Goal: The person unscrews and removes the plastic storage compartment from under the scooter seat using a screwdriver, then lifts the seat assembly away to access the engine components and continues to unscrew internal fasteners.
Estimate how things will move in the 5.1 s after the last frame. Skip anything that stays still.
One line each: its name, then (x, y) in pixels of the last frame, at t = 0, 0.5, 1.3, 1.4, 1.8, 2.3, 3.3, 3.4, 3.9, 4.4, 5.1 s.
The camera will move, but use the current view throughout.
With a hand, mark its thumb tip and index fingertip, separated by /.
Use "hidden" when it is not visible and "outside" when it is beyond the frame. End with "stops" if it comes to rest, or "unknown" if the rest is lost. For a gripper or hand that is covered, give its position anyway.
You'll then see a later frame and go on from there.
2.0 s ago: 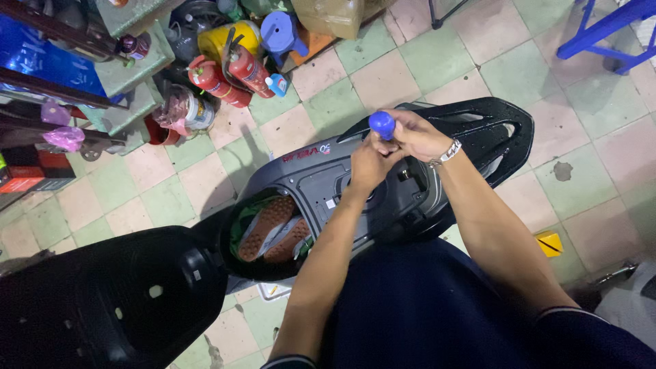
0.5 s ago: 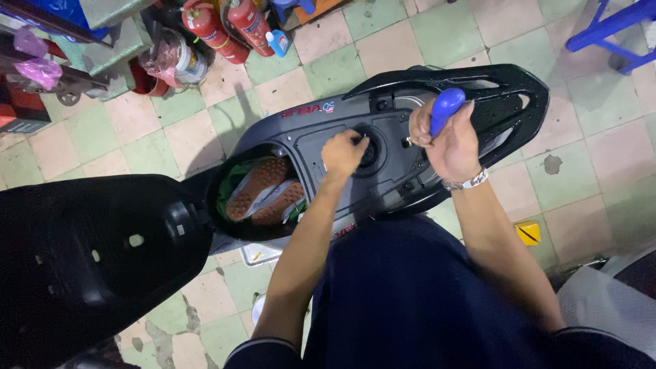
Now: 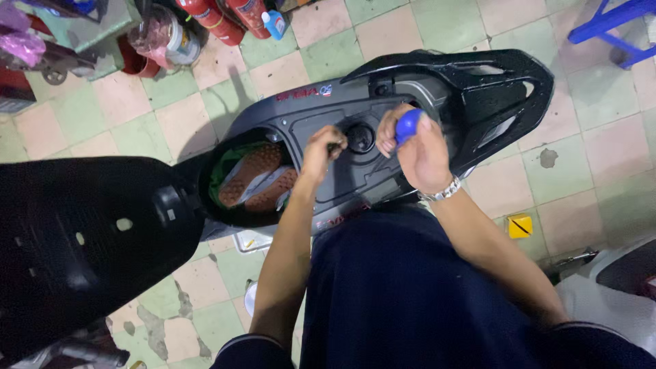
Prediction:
blue-handled screwdriver: (405, 129) (307, 182) (277, 217) (276, 218) (265, 247) hidden hidden hidden (277, 231) hidden hidden
left hand: (336, 136)/(339, 141) (301, 201)/(305, 199) (307, 221)/(314, 210) (307, 221)/(315, 209) (304, 229)/(304, 217) (296, 231)/(299, 222) (283, 226)/(286, 223) (287, 231)/(286, 230) (292, 230)/(290, 226) (292, 227)/(291, 222) (293, 226)/(294, 216)
right hand: (425, 118)/(397, 134) (314, 172)/(303, 170) (274, 216)/(269, 212) (276, 218)/(271, 212) (252, 253)/(262, 246) (295, 247)/(302, 241) (263, 256)/(268, 249) (268, 254)/(283, 242) (279, 247)/(293, 234) (281, 236)/(295, 228) (283, 246)/(289, 239)

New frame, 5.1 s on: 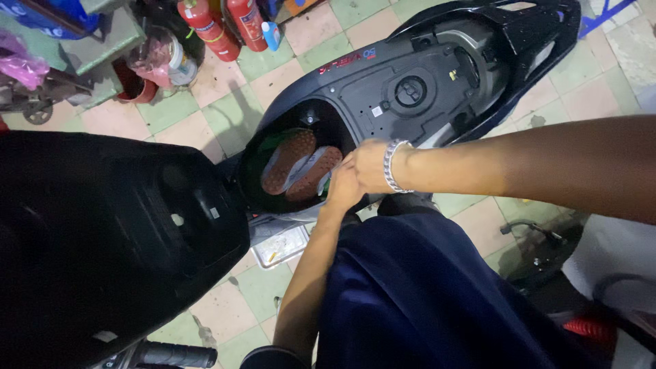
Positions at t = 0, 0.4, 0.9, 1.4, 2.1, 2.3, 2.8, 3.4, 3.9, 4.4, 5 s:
blue-handled screwdriver: hidden hidden hidden hidden (429, 103) (424, 73) (378, 84) (355, 92) (330, 84) hidden hidden
left hand: (369, 176)/(369, 166) (370, 176)/(367, 166) (372, 176)/(371, 167) (370, 171)/(367, 166) (378, 171)/(368, 170) (361, 166)/(361, 166) (343, 121)/(346, 119) (348, 117)/(347, 112) (344, 118)/(345, 112) (333, 105)/(328, 98) (333, 95)/(329, 90)
right hand: (378, 182)/(380, 177) (373, 183)/(375, 176) (380, 181)/(369, 169) (384, 186)/(386, 172) (445, 106)/(432, 97) (431, 78)/(426, 69) (383, 88)/(382, 79) (363, 98)/(364, 92) (346, 98)/(353, 86) (326, 91)/(331, 82) (326, 86)/(325, 80)

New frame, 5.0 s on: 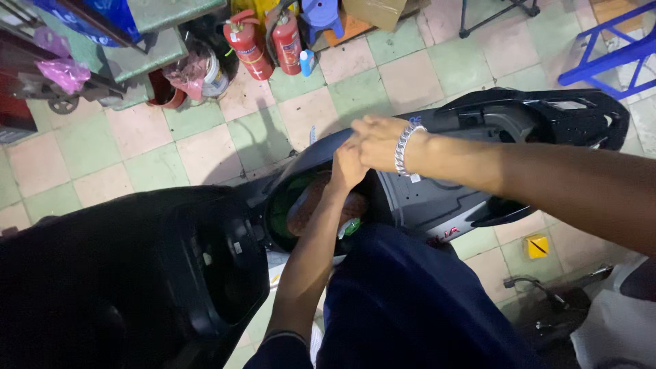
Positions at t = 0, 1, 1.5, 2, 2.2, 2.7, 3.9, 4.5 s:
left hand: (371, 154)/(369, 148) (374, 152)/(370, 149) (375, 149)/(370, 145) (370, 147)/(366, 146) (375, 148)/(372, 143) (373, 158)/(366, 155) (285, 267)/(294, 276) (270, 259)/(277, 256)
right hand: (374, 158)/(374, 152) (381, 148)/(378, 139) (379, 146)/(376, 137) (376, 150)/(365, 135) (371, 144)/(374, 127) (369, 150)/(371, 136) (273, 271)/(269, 260) (269, 276)/(265, 268)

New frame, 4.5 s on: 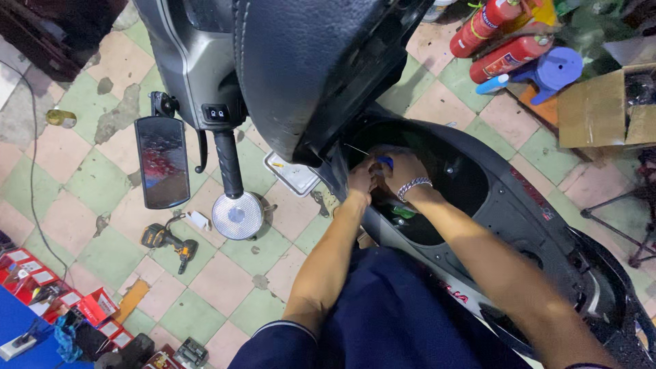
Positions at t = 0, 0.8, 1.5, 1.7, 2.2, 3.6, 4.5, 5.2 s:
blue-handled screwdriver: (379, 160) hidden hidden hidden hidden hidden hidden (407, 124)
left hand: (370, 158)/(375, 164) (332, 183)/(342, 184) (351, 155)/(346, 149) (343, 153)/(338, 153) (343, 145)/(340, 142) (349, 149)/(341, 149) (346, 144)/(339, 138) (339, 152)/(338, 145)
right hand: (383, 163)/(384, 157) (322, 144)/(326, 136) (322, 127)/(321, 122) (323, 124)/(323, 119) (325, 125)/(325, 118) (332, 128)/(329, 118) (352, 128)/(346, 119) (419, 132)/(415, 125)

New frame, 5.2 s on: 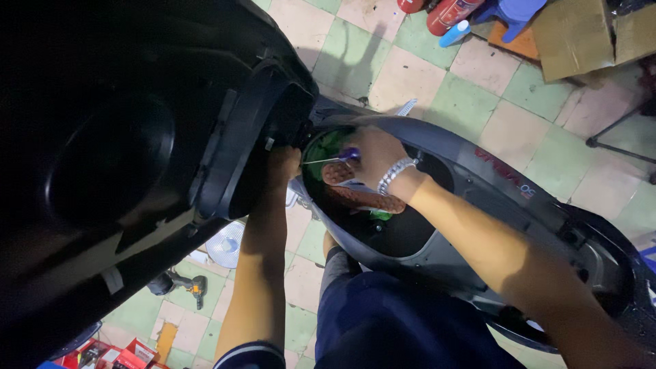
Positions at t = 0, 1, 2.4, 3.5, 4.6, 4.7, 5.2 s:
blue-handled screwdriver: (340, 157) (355, 176) (359, 245) (327, 223) (343, 180) stops
left hand: (295, 170)/(293, 162) (293, 163)/(287, 160) (277, 246)/(283, 243) (280, 195)/(285, 195) (334, 169)/(337, 162) (334, 168)/(337, 163) (339, 164)/(338, 163)
right hand: (355, 163)/(349, 154) (359, 179)/(361, 168) (364, 251)/(366, 237) (330, 226)/(329, 220) (343, 192)/(348, 178) (343, 191)/(348, 179) (340, 186)/(342, 177)

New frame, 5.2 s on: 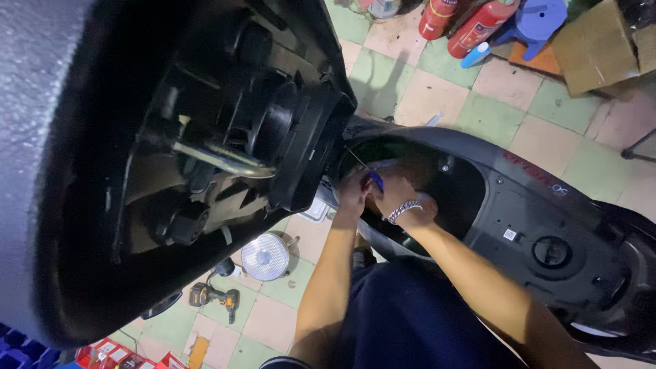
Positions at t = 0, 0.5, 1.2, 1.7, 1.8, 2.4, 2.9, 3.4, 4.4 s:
left hand: (366, 170)/(365, 169) (355, 163)/(357, 165) (341, 157)/(327, 143) (345, 159)/(336, 153) (342, 155)/(341, 153) (339, 157)/(332, 154) (345, 155)/(341, 151) (343, 154)/(337, 140) (344, 151)/(337, 136)
right hand: (373, 184)/(374, 176) (361, 171)/(371, 168) (322, 149)/(329, 149) (323, 147)/(329, 146) (327, 144)/(333, 143) (328, 146)/(333, 146) (328, 150)/(331, 149) (330, 147)/(332, 146) (331, 139)/(338, 130)

